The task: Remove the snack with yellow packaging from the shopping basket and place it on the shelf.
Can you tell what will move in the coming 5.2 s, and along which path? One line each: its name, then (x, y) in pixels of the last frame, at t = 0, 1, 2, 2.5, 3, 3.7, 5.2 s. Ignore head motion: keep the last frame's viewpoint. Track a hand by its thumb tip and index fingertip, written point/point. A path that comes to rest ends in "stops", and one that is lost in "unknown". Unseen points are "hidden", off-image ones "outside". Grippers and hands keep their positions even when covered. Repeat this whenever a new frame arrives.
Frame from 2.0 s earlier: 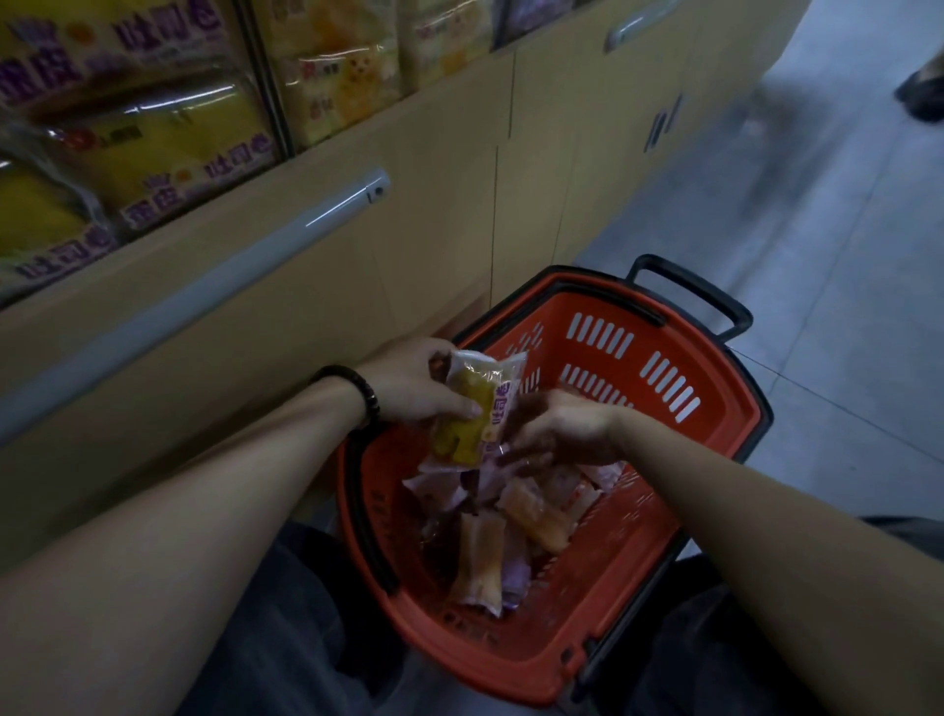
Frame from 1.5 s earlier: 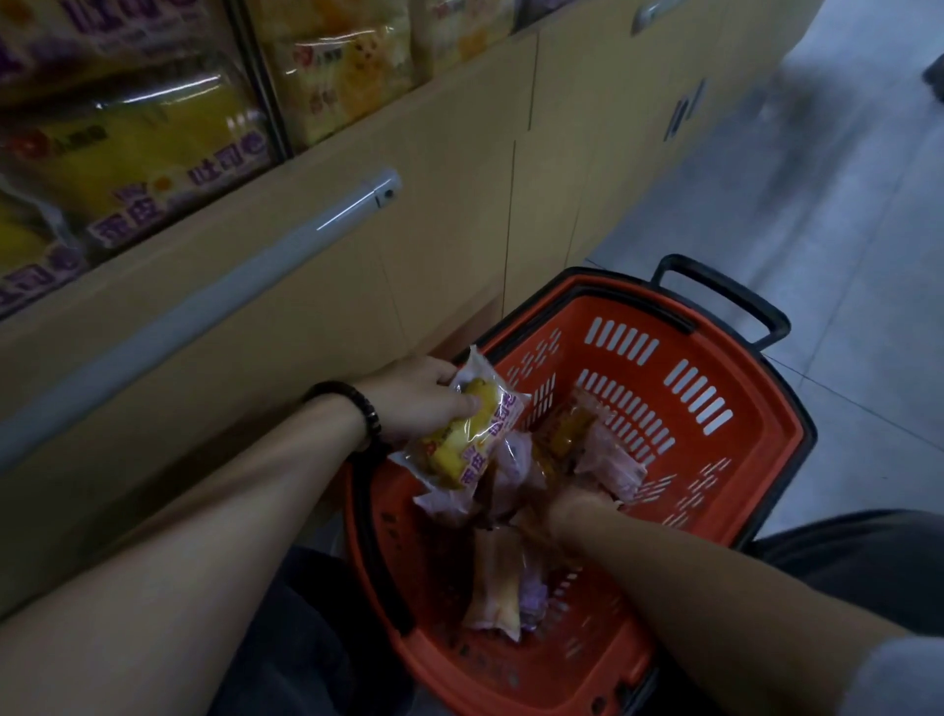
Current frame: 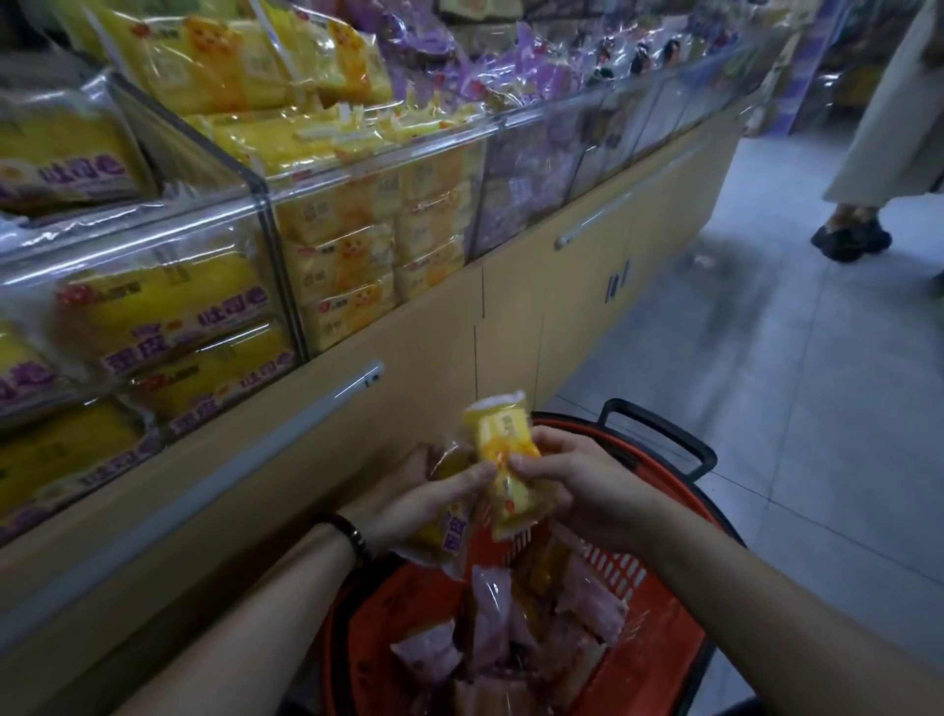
yellow toast roll packet with purple lettering: (445, 509) (425, 476) outside outside outside (21, 155) hidden
yellow cake packet with cartoon bear: (507, 461) (485, 423) outside (196, 49) (224, 45) stops
left hand: (495, 463)/(491, 474) (482, 460)/(451, 414) outside outside outside outside (473, 573)/(472, 576)
right hand: (506, 466)/(498, 450) (515, 438)/(525, 391) outside (232, 44)/outside outside (68, 105)/(31, 72) (533, 595)/(542, 599)

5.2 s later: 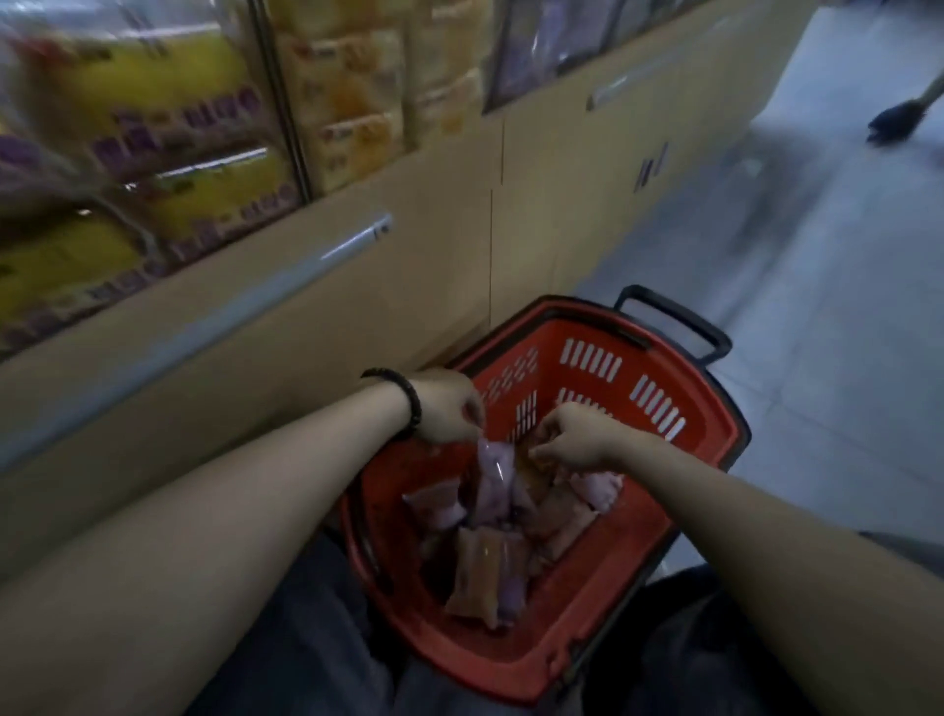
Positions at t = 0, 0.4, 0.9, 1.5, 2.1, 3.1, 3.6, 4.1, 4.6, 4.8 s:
yellow toast roll packet with purple lettering: hidden hidden (465, 481) (475, 437) (422, 434) (420, 370) (439, 339) (291, 325) hidden outside
yellow toast roll packet with purple lettering: hidden hidden hidden hidden hidden (511, 345) (540, 310) (513, 220) outside outside
left hand: (480, 430)/(478, 435) (461, 429)/(449, 437) (446, 425)/(440, 429) (463, 435)/(456, 409) (421, 431)/(427, 411) (423, 382)/(432, 363) (449, 334)/(436, 320) (261, 316)/(239, 278) unknown
right hand: (536, 456)/(544, 461) (448, 516)/(447, 477) (483, 496)/(481, 487) (498, 444)/(493, 425) (483, 454)/(496, 443) (543, 363)/(542, 321) (561, 295)/(593, 273) (555, 228)/(540, 176) outside outside

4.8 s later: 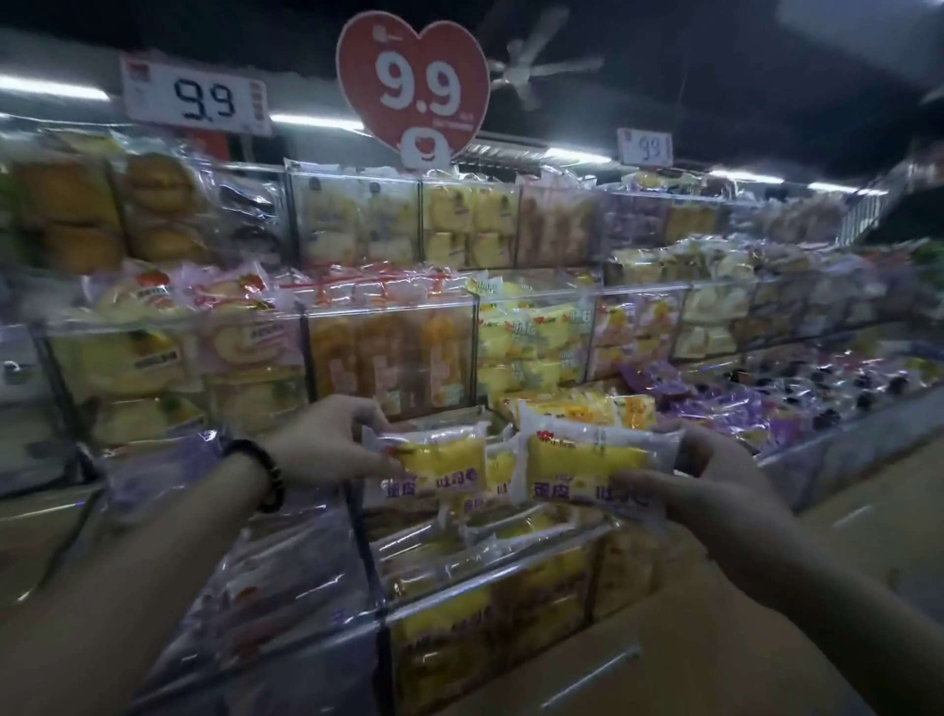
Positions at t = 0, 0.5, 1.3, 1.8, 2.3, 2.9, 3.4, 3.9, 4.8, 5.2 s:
yellow toast roll packet with purple lettering: (428, 464) (421, 499) (420, 498) (411, 507) stops
yellow toast roll packet with purple lettering: (593, 465) (512, 493) (495, 493) (505, 490) stops
left hand: (398, 477)/(387, 448) (428, 508)/(415, 474) (434, 494)/(417, 472) (452, 453)/(449, 445) outside outside outside outside outside outside
right hand: (627, 480)/(629, 451) (541, 500)/(539, 454) (511, 508)/(475, 453) (562, 483)/(551, 474) (709, 664)/(712, 678) outside outside outside outside outside

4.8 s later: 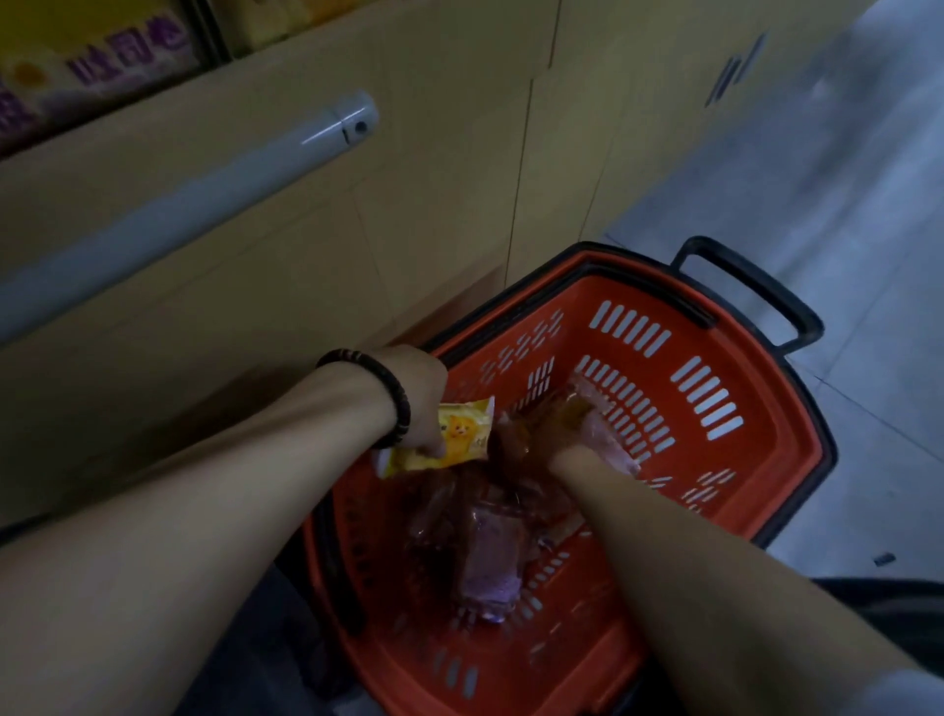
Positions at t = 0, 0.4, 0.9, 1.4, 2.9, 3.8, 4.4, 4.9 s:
yellow cake packet with cartoon bear: (438, 437) (433, 452) (455, 420) (486, 391) hidden hidden hidden outside
yellow toast roll packet with purple lettering: hidden hidden (572, 386) (556, 396) hidden hidden hidden hidden
left hand: (446, 450)/(407, 432) (449, 442)/(468, 407) (478, 381)/(484, 404) (560, 377)/(547, 378) unknown
right hand: (509, 436)/(518, 414) (531, 439)/(546, 431) (617, 410)/(583, 364) (607, 349)/(581, 348) unknown

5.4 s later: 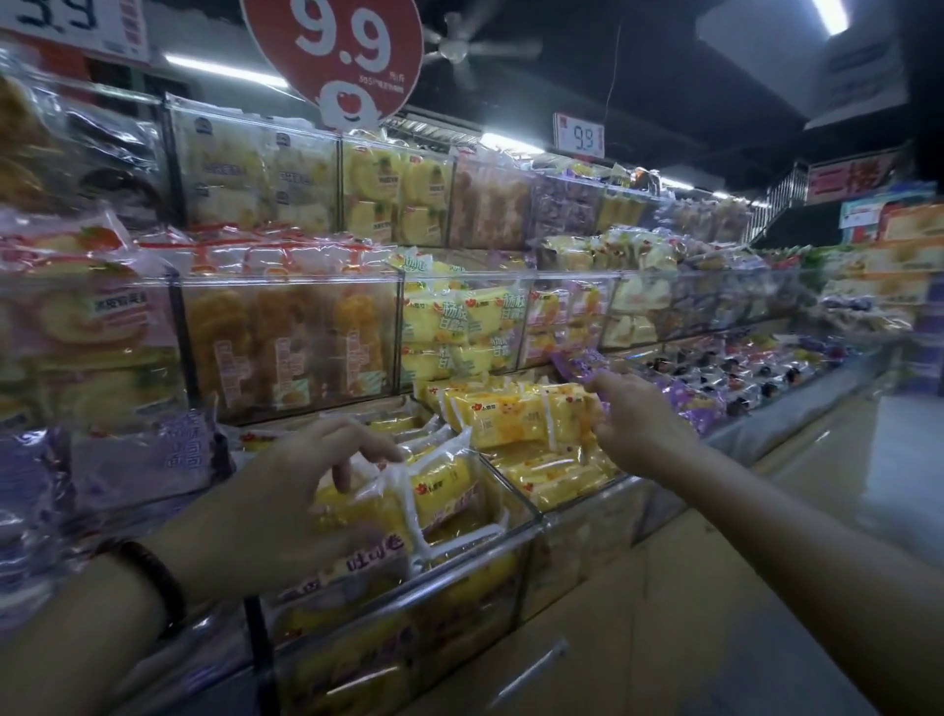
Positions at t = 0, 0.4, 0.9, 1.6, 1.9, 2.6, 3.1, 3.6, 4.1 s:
left hand: (390, 532)/(404, 465) (554, 647)/(565, 606) outside outside outside outside outside outside outside
right hand: (598, 420)/(586, 383) (627, 509)/(630, 512) outside outside outside outside outside outside outside

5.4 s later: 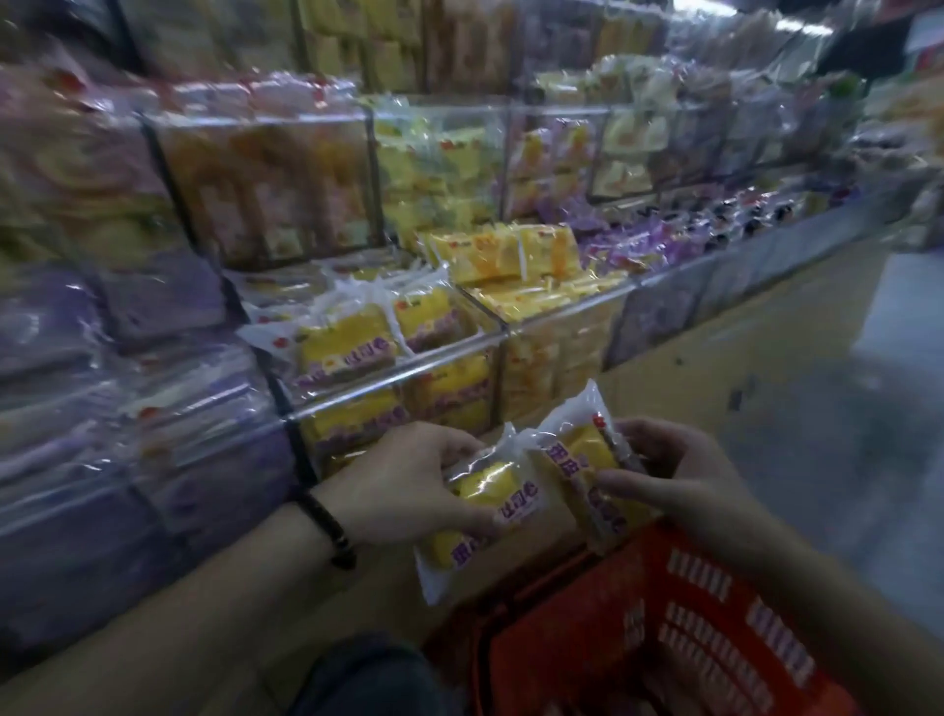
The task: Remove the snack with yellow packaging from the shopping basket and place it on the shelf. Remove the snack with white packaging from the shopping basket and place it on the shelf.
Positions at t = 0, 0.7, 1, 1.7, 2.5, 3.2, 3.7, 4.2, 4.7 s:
yellow toast roll packet with purple lettering: (479, 509) (381, 336) (364, 349) (352, 353) (357, 351) (338, 357) (338, 357) hidden hidden
yellow toast roll packet with purple lettering: (593, 469) (471, 241) (438, 289) (428, 302) (442, 308) (455, 319) (455, 319) hidden hidden
left hand: (513, 524)/(503, 469) (382, 353)/(371, 293) (367, 354)/(358, 303) (346, 381)/(356, 326) (357, 357)/(364, 324) (454, 388)/(461, 379) (596, 586)/(585, 582) (614, 646)/(606, 647) (599, 647)/(587, 651)
right hand: (601, 482)/(594, 439) (484, 260)/(475, 214) (459, 299)/(433, 259) (434, 306)/(418, 283) (464, 307)/(424, 281) (507, 304)/(504, 299) (613, 524)/(617, 536) (675, 703)/(689, 703) outside/(635, 700)

